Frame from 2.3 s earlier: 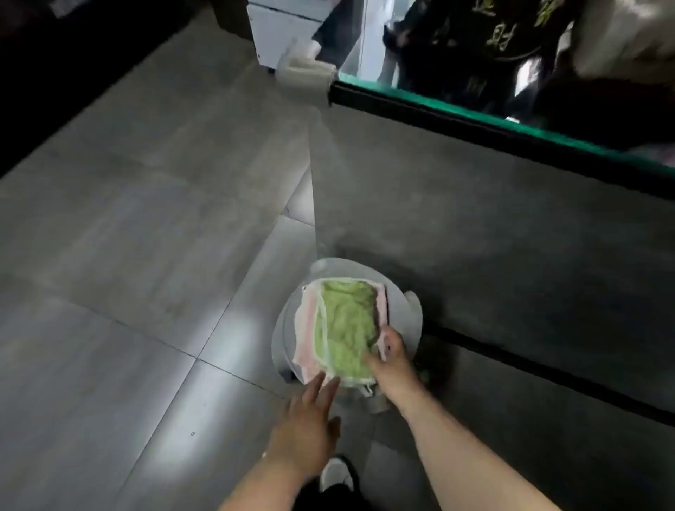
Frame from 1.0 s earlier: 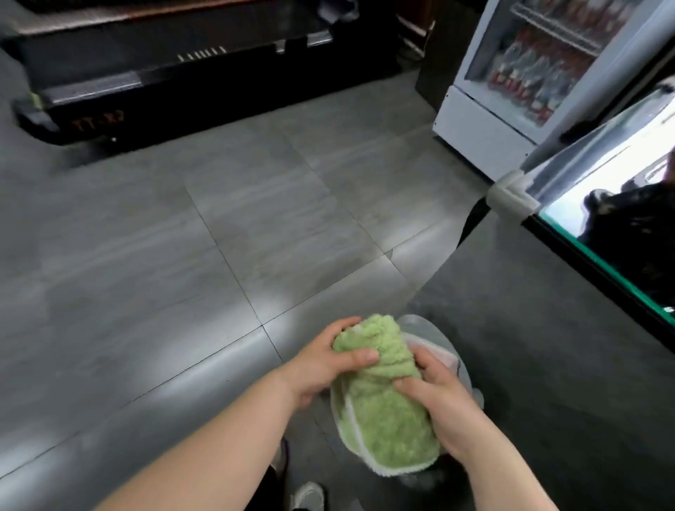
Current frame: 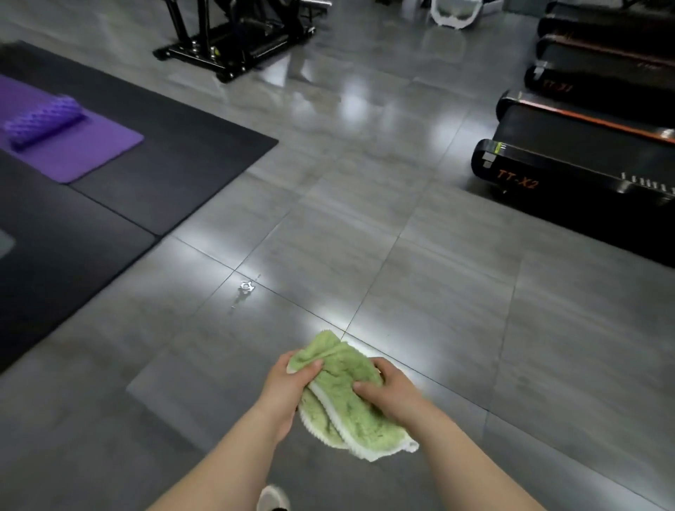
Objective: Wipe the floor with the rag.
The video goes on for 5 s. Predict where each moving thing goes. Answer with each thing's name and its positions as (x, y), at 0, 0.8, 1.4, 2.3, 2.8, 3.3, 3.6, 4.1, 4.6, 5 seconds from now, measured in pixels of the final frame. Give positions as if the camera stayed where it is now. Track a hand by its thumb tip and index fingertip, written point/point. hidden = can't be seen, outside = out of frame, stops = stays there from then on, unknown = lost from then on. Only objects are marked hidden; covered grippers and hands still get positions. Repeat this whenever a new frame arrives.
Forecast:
green rag with white trim: (346, 395) (195, 280) (232, 299) (239, 291) (259, 272) (259, 296) (221, 326) (240, 305) (221, 280) (156, 302)
left hand: (321, 363)/(317, 354) (185, 265)/(178, 262) (221, 298)/(222, 296) (195, 319)/(190, 328) (193, 321)/(181, 313) (192, 318)/(181, 312) (193, 323)/(186, 311) (186, 321)/(185, 318) (151, 326)/(138, 328) (146, 324)/(142, 331)
right hand: (352, 383)/(355, 366) (206, 296)/(208, 268) (236, 299)/(238, 293) (229, 300)/(236, 289) (253, 276)/(259, 264) (255, 303)/(260, 292) (211, 338)/(218, 325) (228, 312)/(239, 302) (218, 285)/(228, 274) (157, 312)/(152, 305)

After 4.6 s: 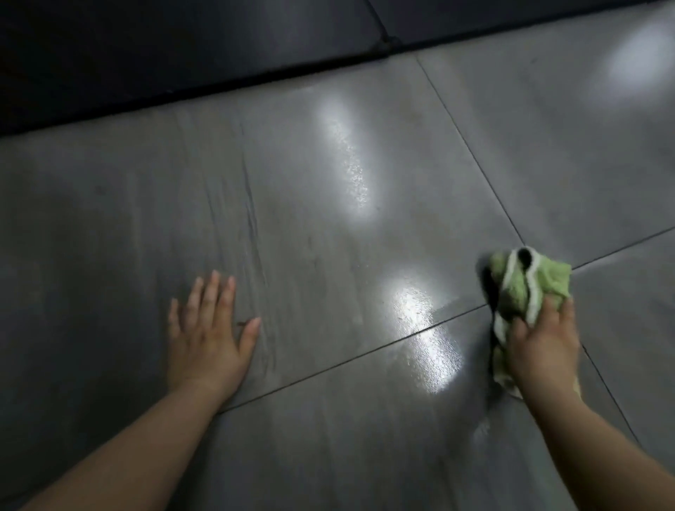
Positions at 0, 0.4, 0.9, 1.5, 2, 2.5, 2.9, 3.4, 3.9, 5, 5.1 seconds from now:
green rag with white trim: (529, 308) (308, 237) (327, 297) (432, 430) (544, 459) (556, 491) (532, 439) (473, 349) (485, 429) outside outside
left hand: (257, 317)/(226, 279) (248, 299)/(229, 291) (249, 320)/(228, 287) (256, 311)/(229, 271) (286, 352)/(250, 311) (362, 423)/(331, 349) (378, 392)/(360, 326) (379, 393)/(362, 325) (383, 396)/(367, 329) outside outside
right hand: (512, 320)/(540, 293) (294, 269)/(291, 233) (315, 349)/(319, 285) (391, 490)/(414, 419) (483, 480)/(505, 433) outside/(539, 498) outside/(529, 414) (479, 383)/(470, 324) (443, 507)/(464, 432) outside outside

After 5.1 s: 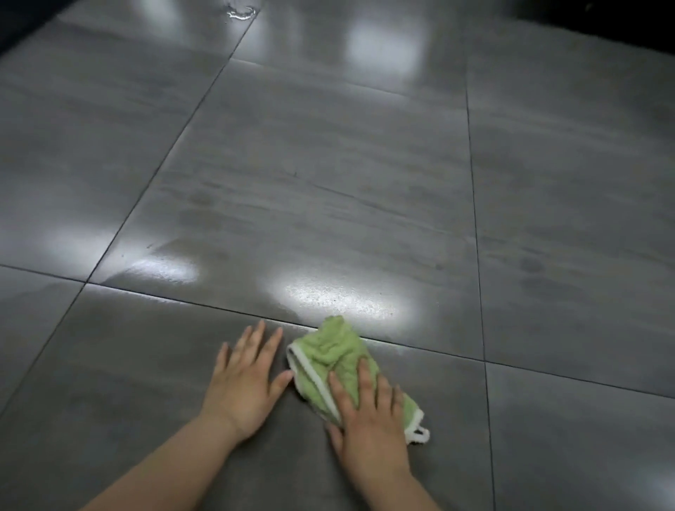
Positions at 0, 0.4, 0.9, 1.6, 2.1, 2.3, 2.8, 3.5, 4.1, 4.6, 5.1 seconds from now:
green rag with white trim: (348, 377) (478, 335) (471, 298) (484, 295) (477, 307) (476, 284) (469, 245) (544, 175) (386, 179) (369, 160) (331, 152)
left hand: (291, 380)/(276, 315) (274, 328)/(251, 295) (284, 331)/(245, 295) (286, 336)/(245, 291) (339, 267)/(313, 244) (329, 268)/(305, 255) (331, 252)/(319, 234) (356, 208)/(334, 183) (359, 207)/(304, 202) (312, 194)/(280, 208) (304, 200)/(281, 207)
right hand: (319, 447)/(329, 377) (460, 347)/(480, 316) (471, 317)/(483, 289) (492, 320)/(494, 287) (448, 332)/(459, 319) (452, 303)/(462, 290) (451, 261)/(460, 251) (546, 180)/(544, 184) (399, 193)/(387, 176) (385, 171)/(369, 158) (346, 170)/(334, 157)

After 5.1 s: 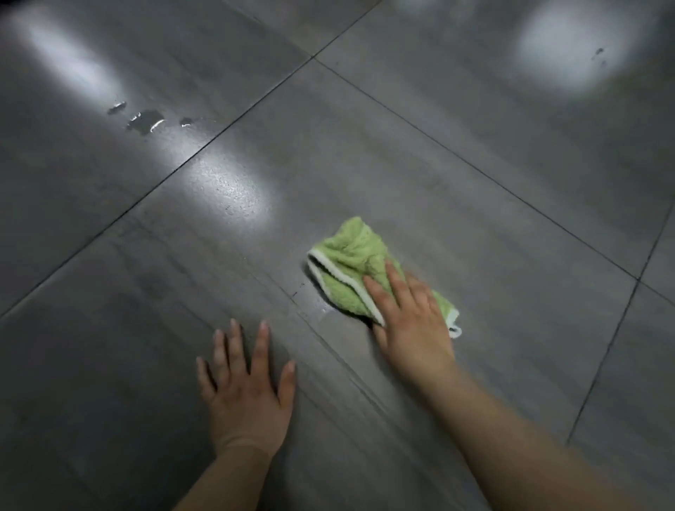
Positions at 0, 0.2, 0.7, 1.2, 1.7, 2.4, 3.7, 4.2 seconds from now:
green rag with white trim: (371, 277) (515, 292) (508, 331) (478, 434) outside outside outside outside
left hand: (285, 351)/(258, 331) (289, 349)/(262, 330) (293, 352)/(262, 316) (343, 372)/(337, 327) (492, 386)/(466, 321) (493, 359)/(456, 335) (487, 358)/(441, 329) (400, 412)/(329, 330)
right hand: (375, 323)/(373, 283) (497, 320)/(513, 282) (513, 373)/(506, 321) outside/(484, 440) (660, 469)/outside (629, 314)/(671, 303) outside (626, 375)/(659, 367)

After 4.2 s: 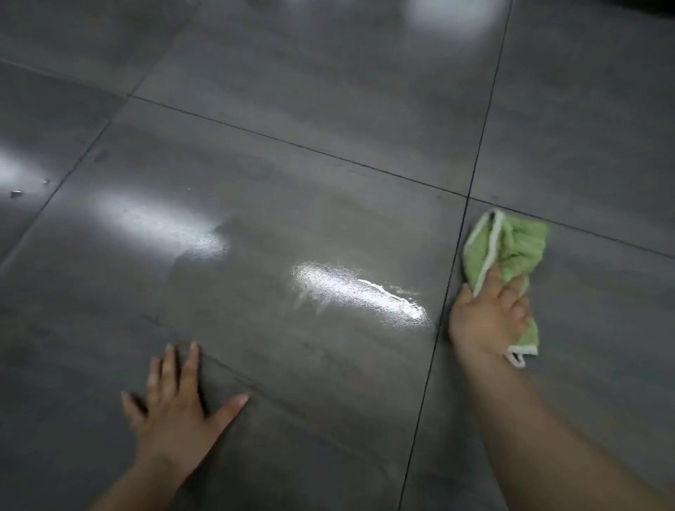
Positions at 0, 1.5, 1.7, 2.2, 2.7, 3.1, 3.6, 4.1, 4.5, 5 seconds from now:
green rag with white trim: (506, 276) (464, 368) (374, 382) (470, 382) (425, 248) (381, 188) (220, 238) (408, 320) (651, 443) (420, 310)
left hand: (255, 385)/(194, 336) (243, 436)/(202, 368) (235, 433)/(206, 366) (258, 401)/(223, 345) (250, 351)/(211, 294) (246, 335)/(228, 333) (245, 336)/(221, 311) (253, 349)/(218, 300) (251, 353)/(220, 303) (245, 342)/(221, 316)
right hand: (463, 281)/(495, 263) (468, 412)/(468, 372) (391, 432)/(383, 381) (400, 395)/(447, 342) (398, 269)/(411, 221) (374, 215)/(374, 180) (223, 273)/(199, 242) (372, 347)/(388, 308) (591, 439)/(631, 427) (426, 363)/(415, 315)

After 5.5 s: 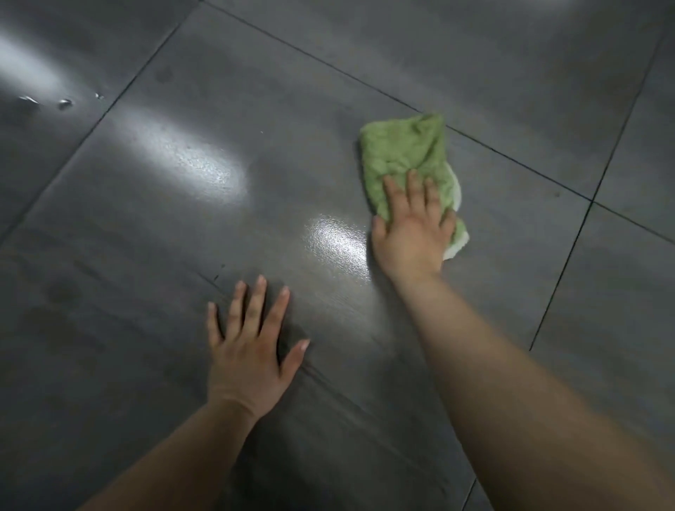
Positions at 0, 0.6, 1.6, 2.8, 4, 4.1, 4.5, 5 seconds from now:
green rag with white trim: (413, 184) (490, 329) (424, 382) (107, 63) (55, 51) outside (138, 72) (51, 92)
left hand: (301, 321)/(279, 292) (297, 331)/(278, 297) (229, 339)/(202, 289) outside outside outside outside outside
right hand: (378, 213)/(390, 166) (428, 372)/(453, 321) (383, 406)/(401, 349) (75, 56)/(104, 8) (21, 78)/(81, 49) outside/(2, 132) (119, 97)/(150, 63) (67, 105)/(43, 77)

